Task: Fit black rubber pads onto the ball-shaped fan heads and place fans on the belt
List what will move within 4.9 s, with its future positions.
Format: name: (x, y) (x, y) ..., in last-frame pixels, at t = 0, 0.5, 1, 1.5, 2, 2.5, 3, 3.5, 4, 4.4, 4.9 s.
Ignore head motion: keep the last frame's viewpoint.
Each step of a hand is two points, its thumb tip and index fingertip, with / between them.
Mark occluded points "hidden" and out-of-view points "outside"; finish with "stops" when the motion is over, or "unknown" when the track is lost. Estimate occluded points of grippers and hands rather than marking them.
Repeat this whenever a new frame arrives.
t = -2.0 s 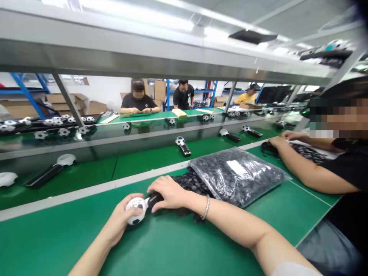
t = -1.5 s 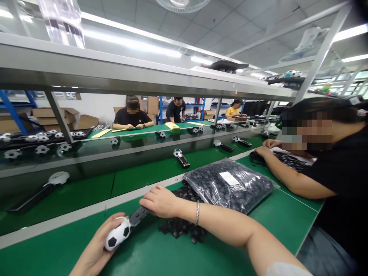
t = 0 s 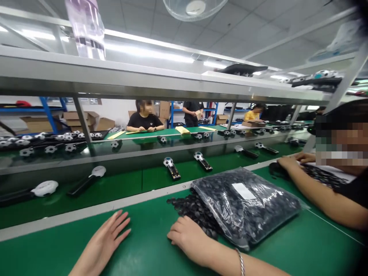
soccer-ball fan with black handle: (32, 192) (32, 192) (75, 172) (78, 190) (138, 244) (140, 242) (137, 251) (134, 246) (134, 245) (134, 244) (135, 240)
small black rubber pad: hidden hidden hidden (167, 228) (151, 246) (148, 249) (147, 256) (139, 257) (138, 256) (137, 258) hidden
left hand: (114, 215)/(121, 210) (41, 197)/(36, 193) (64, 183)/(60, 186) (93, 195)/(91, 192) (142, 257)/(146, 217) (148, 253)/(149, 221) (137, 257)/(146, 226) (131, 252)/(148, 226) (148, 267)/(150, 225) (152, 261)/(148, 227) (150, 258)/(149, 229)
right hand: (173, 241)/(173, 241) (176, 229)/(171, 230) (176, 227)/(169, 233) (169, 229)/(168, 233) (154, 246)/(152, 247) (149, 251)/(150, 236) (171, 199)/(171, 200) (167, 209)/(166, 209) (151, 253)/(152, 256) (151, 253)/(152, 252) (149, 249)/(152, 229)

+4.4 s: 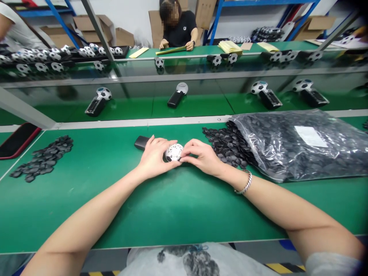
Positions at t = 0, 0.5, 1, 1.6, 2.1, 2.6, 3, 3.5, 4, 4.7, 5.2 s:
soccer-ball fan with black handle: (166, 150) (166, 148) (166, 148) (168, 148) (168, 147) (168, 147) (171, 147) (171, 145) (178, 151) stops
small black rubber pad: hidden hidden hidden (183, 156) (177, 162) (177, 159) (178, 161) (168, 159) hidden hidden hidden
left hand: (181, 163)/(177, 143) (179, 161)/(178, 144) (177, 167)/(181, 147) (174, 167)/(180, 148) (178, 167)/(180, 148) (179, 164)/(180, 147) (177, 164)/(182, 150) (173, 164)/(175, 148) (171, 169)/(179, 149) (177, 166)/(180, 150) (176, 163)/(180, 152)
right hand: (180, 158)/(181, 158) (178, 156)/(181, 144) (200, 139)/(200, 137) (185, 159)/(180, 156) (179, 161)/(178, 162) (179, 159)/(180, 158) (178, 155)/(183, 155) (203, 136)/(198, 137) (181, 159)/(181, 160) (177, 161)/(180, 162) (177, 160)/(180, 158)

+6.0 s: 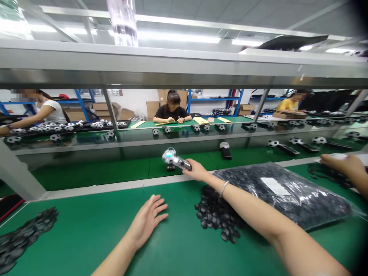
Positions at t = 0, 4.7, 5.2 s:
soccer-ball fan with black handle: hidden (59, 174) (81, 167)
left hand: (153, 196)/(160, 195) (144, 224)/(142, 207) (93, 172)/(82, 167)

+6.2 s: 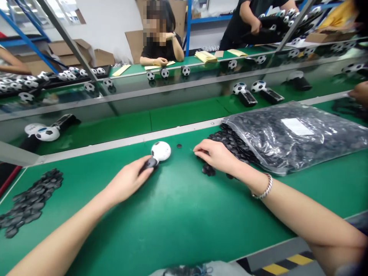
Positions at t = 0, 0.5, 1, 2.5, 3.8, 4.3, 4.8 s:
soccer-ball fan with black handle: (155, 157) (140, 163) (163, 165) (179, 165) (170, 163) (172, 162) (176, 160)
small black rubber pad: (179, 146) (177, 147) (186, 158) (183, 170) (172, 172) hidden hidden
left hand: (151, 169)/(153, 158) (153, 167)/(150, 145) (165, 176)/(171, 154) (179, 173)/(178, 153) (185, 178)/(179, 153) (183, 175)/(180, 155) (183, 182)/(186, 156)
right hand: (197, 153)/(195, 154) (178, 147)/(176, 147) (188, 158)/(185, 157) (200, 150)/(201, 149) (185, 172)/(187, 173) (182, 172)/(189, 168) (203, 147)/(203, 147)

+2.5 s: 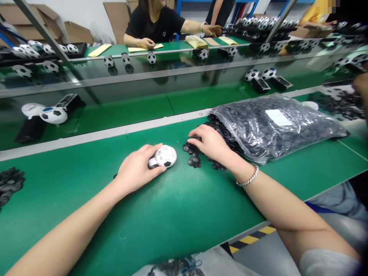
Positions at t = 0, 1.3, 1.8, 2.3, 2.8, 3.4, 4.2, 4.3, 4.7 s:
soccer-ball fan with black handle: (158, 160) (145, 158) (148, 158) (153, 156) (149, 157) (143, 161) (143, 162) (144, 161) (148, 158)
small black rubber pad: (167, 164) (156, 166) hidden hidden hidden hidden hidden hidden hidden
left hand: (164, 167)/(163, 146) (169, 172)/(165, 146) (167, 169)/(165, 148) (167, 176)/(171, 149) (162, 177)/(170, 155) (165, 179)/(170, 154) (169, 179)/(170, 157) (169, 176)/(170, 158) (167, 172)/(172, 159)
right hand: (186, 142)/(188, 141) (170, 166)/(172, 167) (167, 166)/(174, 161) (190, 139)/(190, 139) (184, 137)/(185, 136) (178, 159)/(173, 161) (169, 171)/(172, 171) (169, 170)/(171, 171) (166, 169)/(172, 167)

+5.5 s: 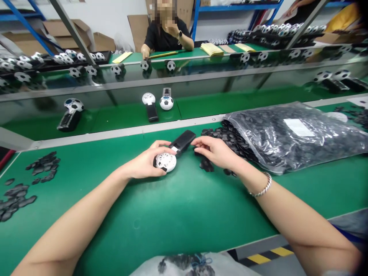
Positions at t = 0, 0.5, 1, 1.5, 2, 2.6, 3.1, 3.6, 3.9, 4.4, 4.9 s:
soccer-ball fan with black handle: (173, 154) (175, 157) (178, 154) (177, 154) (177, 154) (177, 154) (178, 154) (177, 154) (178, 154) (169, 150) (188, 100)
left hand: (165, 173)/(175, 155) (166, 173)/(177, 158) (175, 170)/(177, 156) (175, 169)/(176, 157) (175, 170)/(176, 156) (176, 173)/(176, 155) (175, 170)/(177, 156) (175, 169)/(177, 157) (174, 169)/(176, 156) (161, 142)/(168, 143) (157, 138)/(165, 135)
right hand: (196, 149)/(192, 147) (181, 165)/(181, 167) (178, 165)/(178, 166) (177, 165)/(178, 166) (178, 164)/(175, 166) (179, 165)/(176, 168) (177, 165)/(178, 165) (175, 164)/(178, 164) (176, 164)/(178, 165) (184, 154)/(177, 137) (192, 100)/(197, 99)

